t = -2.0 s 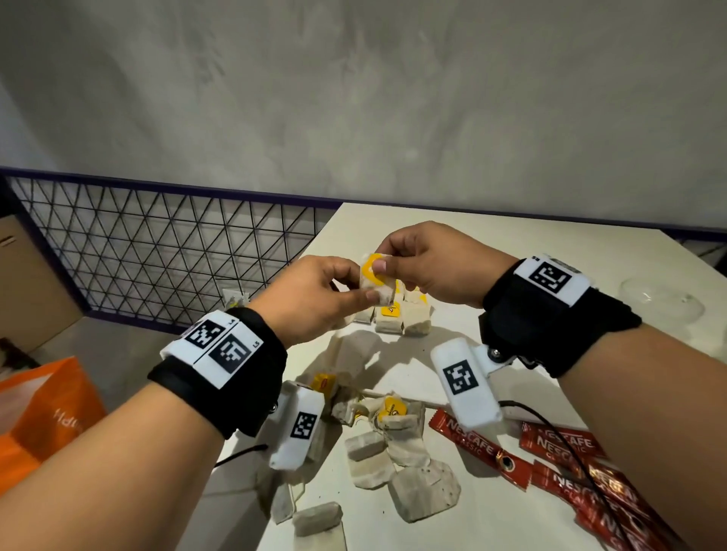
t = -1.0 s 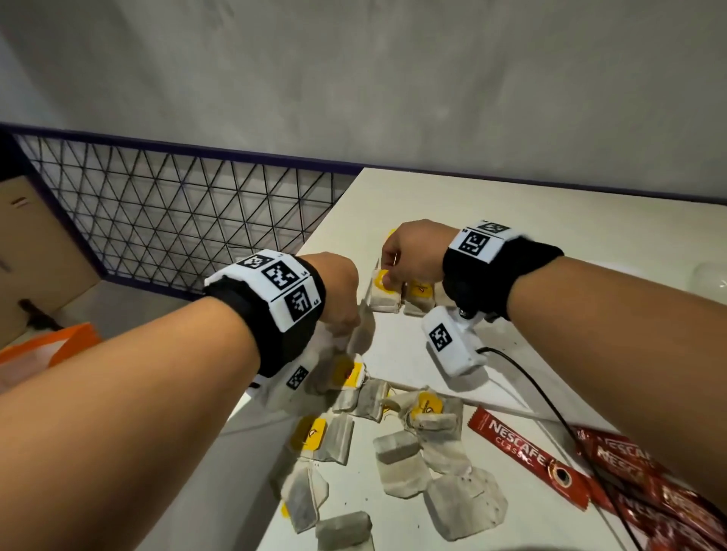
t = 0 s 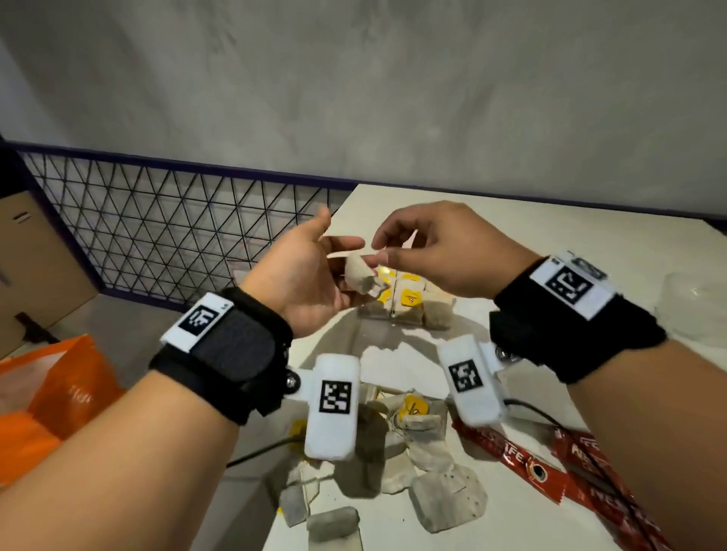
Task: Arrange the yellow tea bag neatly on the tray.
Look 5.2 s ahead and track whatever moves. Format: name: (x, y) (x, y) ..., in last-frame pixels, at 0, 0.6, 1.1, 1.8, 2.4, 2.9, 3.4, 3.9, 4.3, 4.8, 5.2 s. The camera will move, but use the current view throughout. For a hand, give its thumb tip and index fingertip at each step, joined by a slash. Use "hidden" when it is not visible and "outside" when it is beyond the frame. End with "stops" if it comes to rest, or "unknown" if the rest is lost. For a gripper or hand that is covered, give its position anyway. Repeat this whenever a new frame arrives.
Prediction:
tea bag with yellow tag: (360, 274) (417, 286) (438, 291) (452, 277) (446, 279) (441, 325) (440, 317) (443, 322) stops
tea bag with yellow tag: hidden hidden hidden hidden hidden hidden hidden (385, 297) (422, 301) (438, 276) (417, 316)
left hand: (329, 208)/(365, 243) (417, 311)/(422, 278) (432, 300)/(445, 278) (440, 270)/(431, 276) (449, 280)/(427, 289) (363, 308)/(345, 312) (372, 309)/(351, 317) (378, 300)/(389, 264) (428, 315)/(442, 249) (441, 261)/(437, 270) (418, 307)/(417, 312)
right hand: (373, 255)/(373, 250) (416, 273)/(416, 269) (432, 300)/(421, 283) (436, 285)/(436, 272) (443, 268)/(446, 268) (442, 319)/(446, 315) (444, 311)/(447, 308) (416, 282)/(414, 272) (421, 294)/(420, 294) (438, 279)/(442, 285) (442, 325)/(443, 317)

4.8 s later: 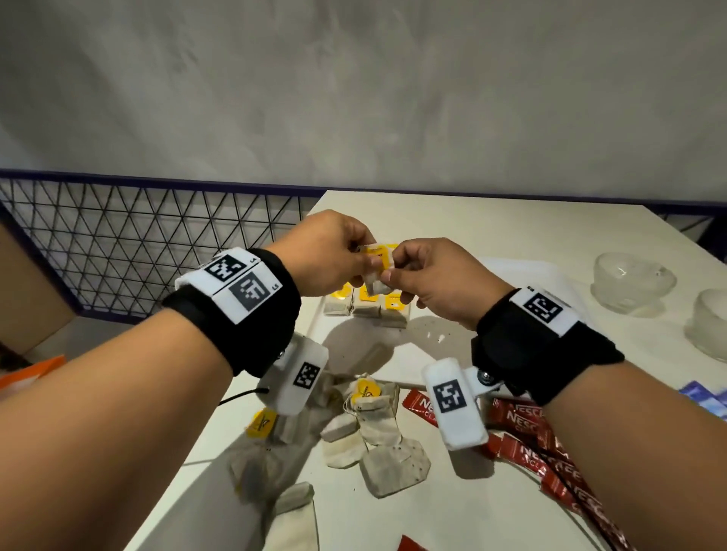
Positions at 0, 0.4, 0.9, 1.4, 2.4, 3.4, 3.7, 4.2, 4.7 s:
tea bag with yellow tag: (378, 268) (369, 308) stops
bunch of tea bags: (373, 435) (373, 435) (373, 435) (373, 435) (343, 428) (338, 425) (343, 436) (336, 439) (359, 425)
left hand: (382, 255)/(378, 263) (372, 300)/(370, 305) (368, 289)/(364, 290) (335, 313)/(332, 304) (304, 454)/(330, 405) (290, 484)/(330, 360) (294, 382)/(311, 341) (271, 531)/(310, 386) (363, 500)/(356, 389)
right hand: (382, 272)/(387, 278) (395, 315)/(396, 308) (392, 316)/(393, 305) (377, 332)/(379, 313) (379, 466)/(354, 405) (374, 465)/(346, 395) (370, 459)/(346, 400) (366, 459)/(344, 398) (358, 441)/(358, 391)

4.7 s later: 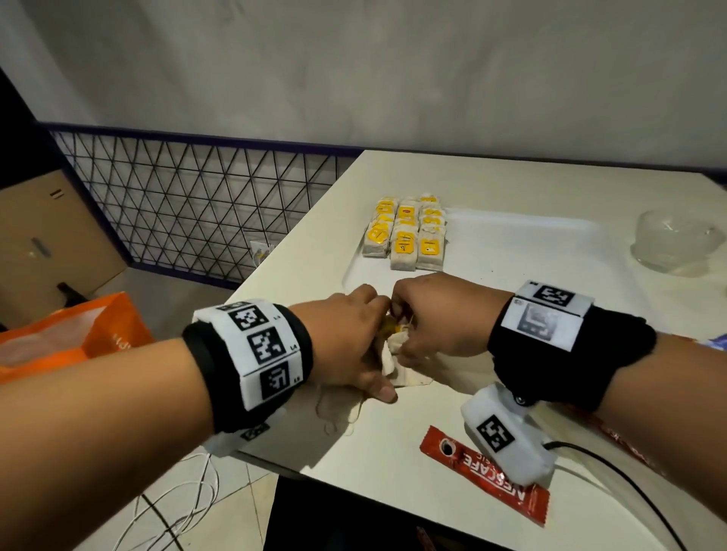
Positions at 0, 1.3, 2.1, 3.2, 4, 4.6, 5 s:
bunch of tea bags: (393, 344) (373, 236) (364, 241) (322, 233) (332, 236) (327, 226) (332, 219)
plain white tea bag: hidden hidden (403, 205) (375, 247) stops
tea bag with yellow tag: hidden hidden hidden hidden hidden (337, 188) (363, 177)
left hand: (396, 399)/(391, 314) (376, 174)/(397, 209) (399, 219)/(402, 203) (348, 206)/(343, 209) (357, 210)/(352, 212) (341, 189)/(333, 205) (336, 176)/(347, 193)
right hand: (392, 354)/(394, 314) (364, 227)/(360, 216) (385, 194)/(365, 199) (378, 229)/(375, 232) (375, 251)/(371, 252) (366, 207)/(359, 202) (374, 220)/(365, 208)

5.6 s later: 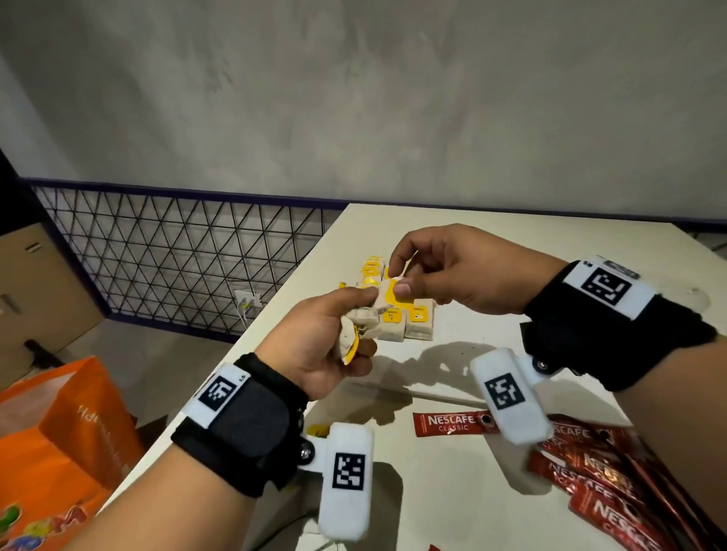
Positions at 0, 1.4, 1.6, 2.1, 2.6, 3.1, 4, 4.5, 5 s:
bunch of tea bags: (354, 332) (343, 315) (341, 316) (342, 321) (332, 323) (331, 301) (323, 294) (327, 308) (317, 312)
tea bag with yellow tag: (393, 294) (420, 337) (416, 333) stops
tea bag with yellow tag: hidden hidden hidden hidden hidden (343, 300) (342, 293) (348, 288) (384, 270)
left hand: (382, 297)/(373, 307) (374, 295)/(370, 307) (370, 297)/(366, 306) (372, 300)/(368, 312) (351, 280)/(345, 293) (314, 265)/(340, 266) (314, 267)/(340, 256) (315, 283)/(348, 269) (326, 260)/(321, 275)
right hand: (391, 290)/(391, 281) (413, 322)/(418, 320) (415, 320)/(420, 320) (415, 315)/(423, 315) (389, 282)/(400, 283) (345, 303)/(346, 285) (344, 325)/(342, 308) (364, 222)/(362, 229) (374, 190)/(370, 196)

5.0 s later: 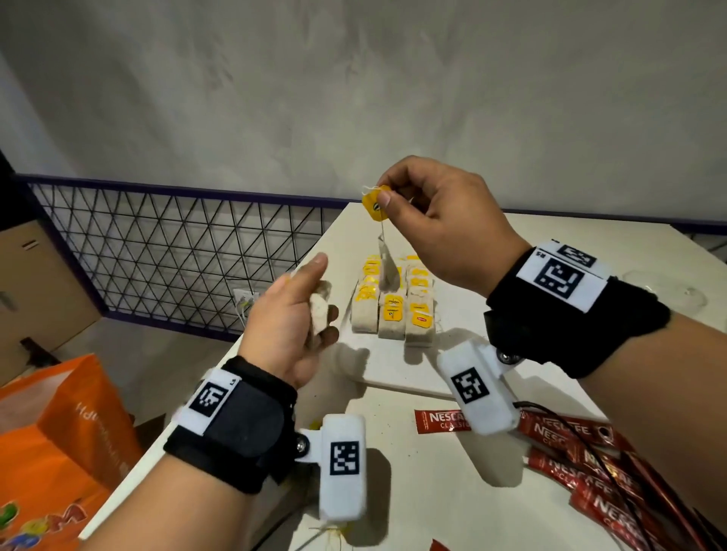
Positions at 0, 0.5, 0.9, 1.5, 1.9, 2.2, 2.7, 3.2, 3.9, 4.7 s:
bunch of tea bags: (319, 309) (341, 291) (354, 293) (355, 284) (355, 285) (333, 298) (330, 298) (339, 301) (322, 303) (319, 314)
tea bag with yellow tag: (387, 267) (394, 287) (391, 293) (390, 274) (390, 275) (392, 320) (392, 328) stops
plain white tea bag: hidden hidden hidden hidden hidden hidden hidden hidden (334, 293) (340, 278)
left hand: (329, 257)/(324, 272) (370, 263)/(364, 273) (388, 276)/(386, 278) (372, 257)/(371, 266) (380, 267)/(372, 264) (351, 300)/(346, 299) (341, 298)/(337, 303) (357, 300)/(348, 307) (316, 282)/(334, 273) (317, 292)/(343, 280)
right hand: (378, 187)/(374, 194) (382, 217)/(384, 223) (386, 226)/(388, 234) (391, 260)/(396, 256) (384, 259)/(386, 256) (387, 306)/(392, 307) (393, 316)/(398, 313) (393, 312)/(398, 307) (339, 279)/(343, 281) (348, 253)/(352, 261)

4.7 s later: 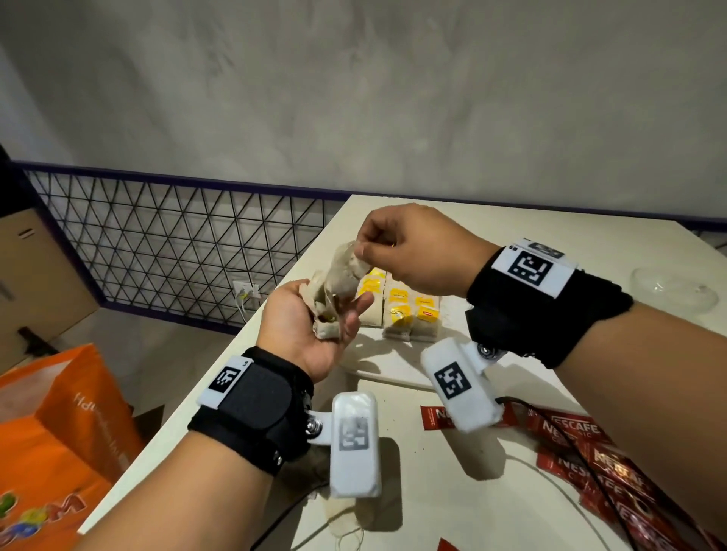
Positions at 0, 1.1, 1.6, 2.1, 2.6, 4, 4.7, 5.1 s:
bunch of tea bags: (324, 307) (314, 312) (333, 285) (307, 346) (310, 350) (361, 337) (351, 330) (370, 334)
plain white tea bag: (346, 270) (386, 223) (375, 256) (368, 326) (367, 317) hidden hidden hidden
tea bag with yellow tag: hidden hidden hidden hidden hidden (383, 320) (399, 298) (401, 291)
left hand: (322, 285)/(350, 273) (362, 282)/(349, 297) (368, 258)/(358, 267) (342, 329)/(326, 330) (342, 333)/(331, 326) (355, 232)/(411, 298) (397, 264)/(392, 303) (414, 306)/(411, 312)
right hand: (355, 244)/(359, 253) (383, 204)/(387, 211) (363, 240)/(365, 244) (363, 309)/(364, 309) (365, 304)/(367, 298) (379, 299)/(368, 286) (400, 285)/(406, 293) (404, 276)/(402, 278)

